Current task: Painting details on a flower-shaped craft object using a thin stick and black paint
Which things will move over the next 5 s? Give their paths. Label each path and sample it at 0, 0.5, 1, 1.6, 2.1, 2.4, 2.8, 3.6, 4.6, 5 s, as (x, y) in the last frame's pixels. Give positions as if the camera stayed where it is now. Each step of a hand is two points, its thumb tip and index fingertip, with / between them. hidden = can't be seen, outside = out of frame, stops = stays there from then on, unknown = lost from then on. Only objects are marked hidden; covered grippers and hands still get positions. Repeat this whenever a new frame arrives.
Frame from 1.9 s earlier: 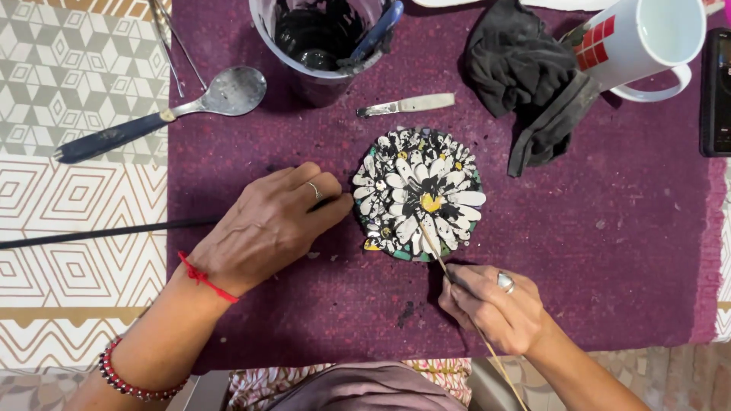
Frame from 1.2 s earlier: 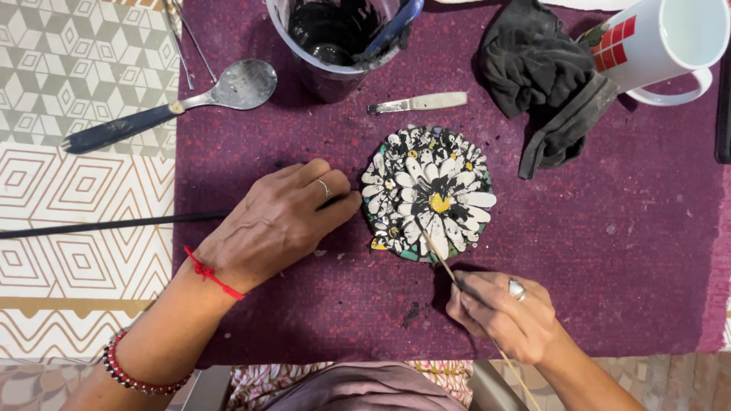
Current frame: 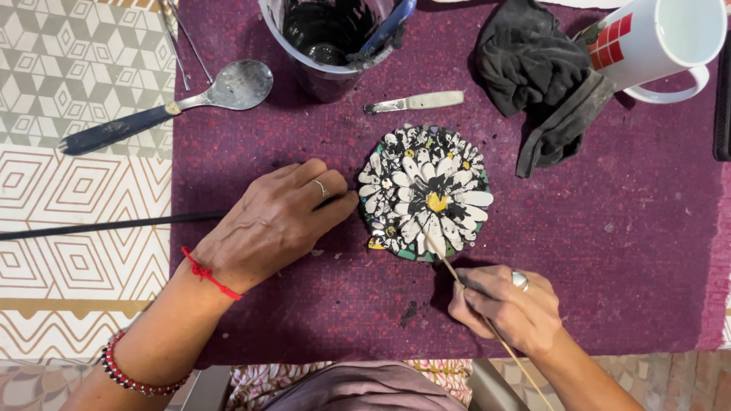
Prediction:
thin wooden stick: (484, 315) (490, 308) (490, 311) (494, 309) (495, 311) (498, 311) (504, 313) (509, 313) (506, 305) (522, 312)
left hand: (344, 205)/(355, 201) (343, 202)/(355, 201) (343, 201)/(356, 198) (343, 204)/(356, 199) (343, 204)/(356, 199) (342, 204)/(356, 199) (344, 202)/(356, 199) (341, 202)/(356, 200) (345, 202)/(357, 199) (362, 211)/(351, 200)
right hand: (455, 284)/(476, 300) (457, 268)/(477, 283) (457, 271)/(477, 286) (457, 269)/(479, 285) (456, 274)/(477, 287) (454, 276)/(472, 281) (456, 267)/(479, 282) (462, 268)/(486, 284) (460, 266)/(479, 276) (468, 268)/(489, 276)

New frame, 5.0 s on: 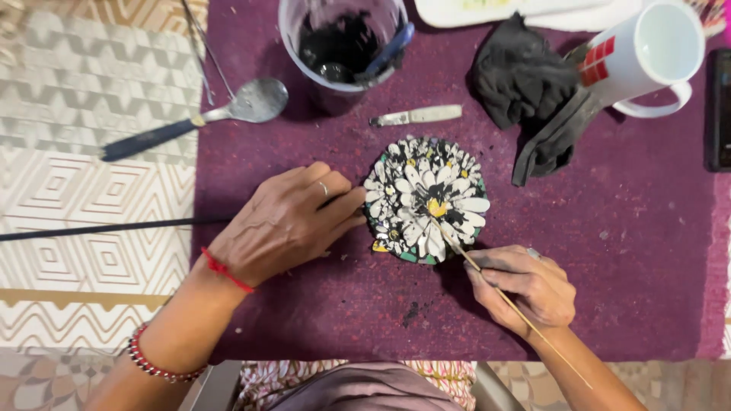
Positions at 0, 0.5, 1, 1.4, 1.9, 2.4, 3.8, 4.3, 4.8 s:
thin wooden stick: (517, 311) (461, 224) (517, 206) (584, 194) (547, 271) (547, 168) (512, 109) (508, 113) (512, 109)
left hand: (367, 213)/(357, 203) (407, 115)/outside (385, 86)/outside (393, 91)/outside (376, 200)/(386, 176) (366, 190)/(376, 178) (366, 208)/(359, 209) stops
right hand: (467, 270)/(486, 277) (422, 173)/(436, 183) (462, 149)/(486, 172) (529, 138)/(552, 172) (495, 242)/(518, 250) (508, 178)/(517, 165) (483, 133)/(499, 102) stops

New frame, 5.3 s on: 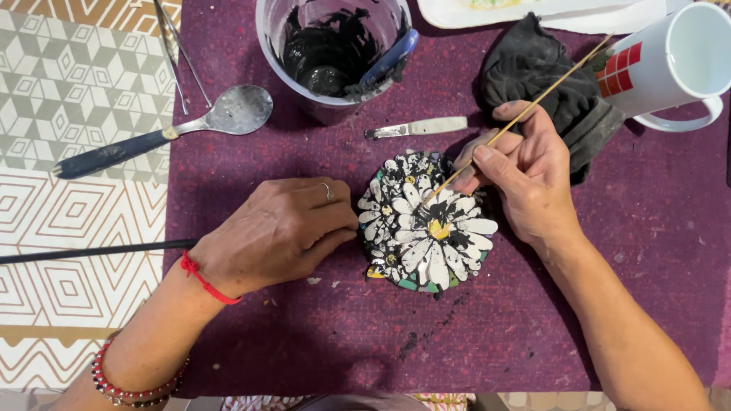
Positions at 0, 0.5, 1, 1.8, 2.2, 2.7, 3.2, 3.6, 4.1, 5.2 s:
right hand: (480, 150)/(499, 114) (481, 146)/(496, 102) (479, 145)/(492, 98) (486, 143)/(505, 107) (486, 143)/(506, 106) (484, 146)/(498, 106) (482, 147)/(499, 109) (484, 144)/(504, 107) (485, 144)/(506, 111) (483, 148)/(508, 123)

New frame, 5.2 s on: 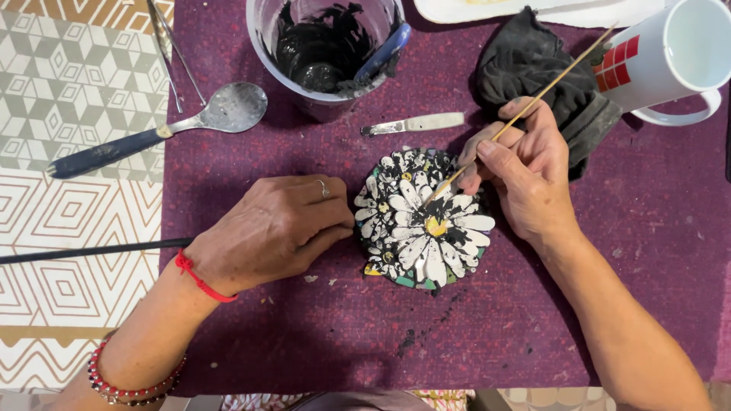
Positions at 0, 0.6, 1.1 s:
thin wooden stick: (520, 113) (600, 156) (469, 222)
left hand: (354, 227)/(347, 228) (333, 226)/(300, 226) (394, 110)/outside
right hand: (481, 145)/(505, 119) (542, 150)/(566, 149) (430, 177)/(450, 199)

